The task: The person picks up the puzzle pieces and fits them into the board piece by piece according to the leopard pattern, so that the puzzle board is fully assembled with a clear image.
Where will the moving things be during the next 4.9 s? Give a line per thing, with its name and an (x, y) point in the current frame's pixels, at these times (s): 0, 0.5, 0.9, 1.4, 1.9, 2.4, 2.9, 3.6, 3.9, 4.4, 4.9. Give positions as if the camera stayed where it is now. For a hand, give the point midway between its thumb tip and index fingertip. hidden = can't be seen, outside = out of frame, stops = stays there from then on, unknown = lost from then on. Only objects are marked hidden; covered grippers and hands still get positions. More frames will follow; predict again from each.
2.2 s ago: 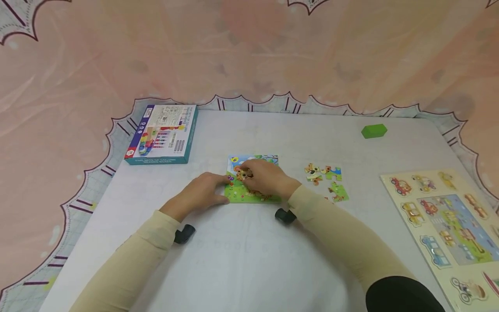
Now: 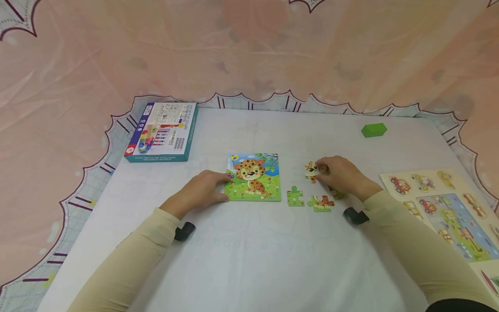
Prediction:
leopard face puzzle piece: (313, 171) (307, 168) (289, 169) (267, 169) (253, 173) stops
right hand: (310, 171) (304, 169) (288, 168) (265, 172) (255, 175) (254, 176) (249, 173) (246, 175) (246, 175) (258, 167) (286, 166)

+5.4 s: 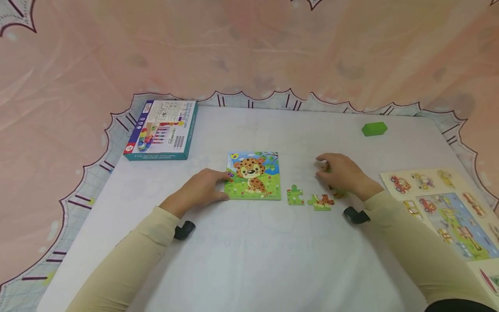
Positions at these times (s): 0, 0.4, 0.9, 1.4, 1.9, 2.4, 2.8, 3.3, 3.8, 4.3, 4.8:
blue and green puzzle piece: (333, 170) (333, 170) (333, 170) (333, 170) (332, 170) (324, 168) (317, 170) (307, 174) (295, 176) (286, 177) (276, 176)
right hand: (311, 167) (322, 170) (330, 170) (331, 170) (330, 170) (323, 169) (316, 169) (306, 173) (294, 175) (285, 176) (276, 175)

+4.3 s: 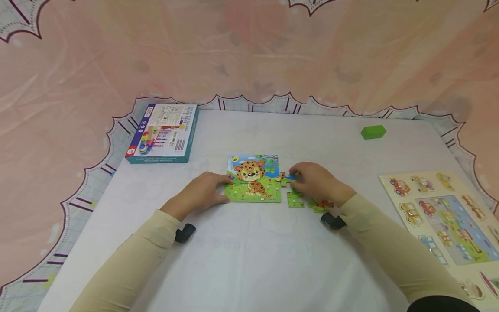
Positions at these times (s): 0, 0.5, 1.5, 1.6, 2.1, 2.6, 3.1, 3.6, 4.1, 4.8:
blue and green puzzle piece: (286, 179) (276, 178) (271, 175) stops
right hand: (285, 179) (276, 178) (266, 176) (265, 175) (264, 175) (264, 175) (264, 175) (273, 175) (287, 188) (289, 194)

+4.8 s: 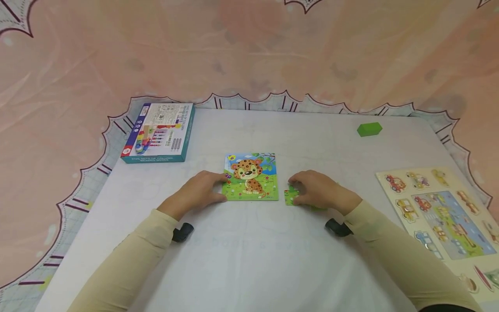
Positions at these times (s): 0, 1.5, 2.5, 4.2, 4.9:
green grass corner puzzle piece: (292, 196) (290, 189) (264, 185) (237, 187) (234, 188)
right hand: (286, 192) (284, 187) (257, 183) (235, 186) (231, 187)

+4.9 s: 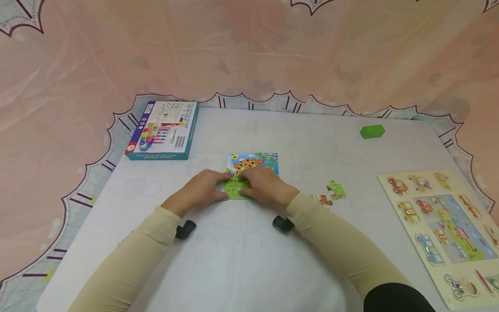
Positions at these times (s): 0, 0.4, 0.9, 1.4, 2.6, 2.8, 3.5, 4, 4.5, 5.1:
leopard body puzzle piece: (324, 200) (324, 200) (324, 200) (324, 200) (324, 200) (324, 200) (321, 202) (315, 198) (309, 193) (300, 188)
right hand: (234, 186) (232, 187) (234, 185) (233, 183) (298, 185) (305, 189) (315, 197) (311, 195) (306, 192) (297, 187)

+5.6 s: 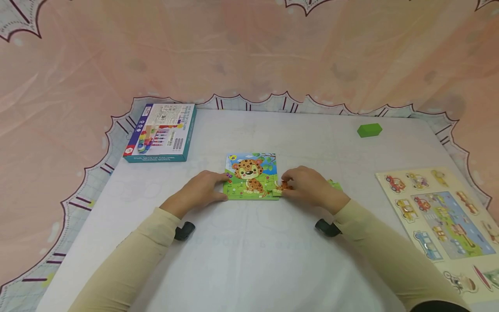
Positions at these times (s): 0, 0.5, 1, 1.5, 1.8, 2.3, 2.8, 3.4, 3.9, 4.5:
leopard puzzle board: (251, 177) (257, 176) (261, 174) stops
leopard body puzzle piece: (280, 188) (272, 186) (265, 184) (260, 183) stops
left hand: (224, 188) (230, 187) (234, 186) (235, 185) unknown
right hand: (278, 187) (273, 186) (265, 184) (260, 183) (259, 184) (259, 183) (259, 184) (257, 184) (265, 180) (307, 183)

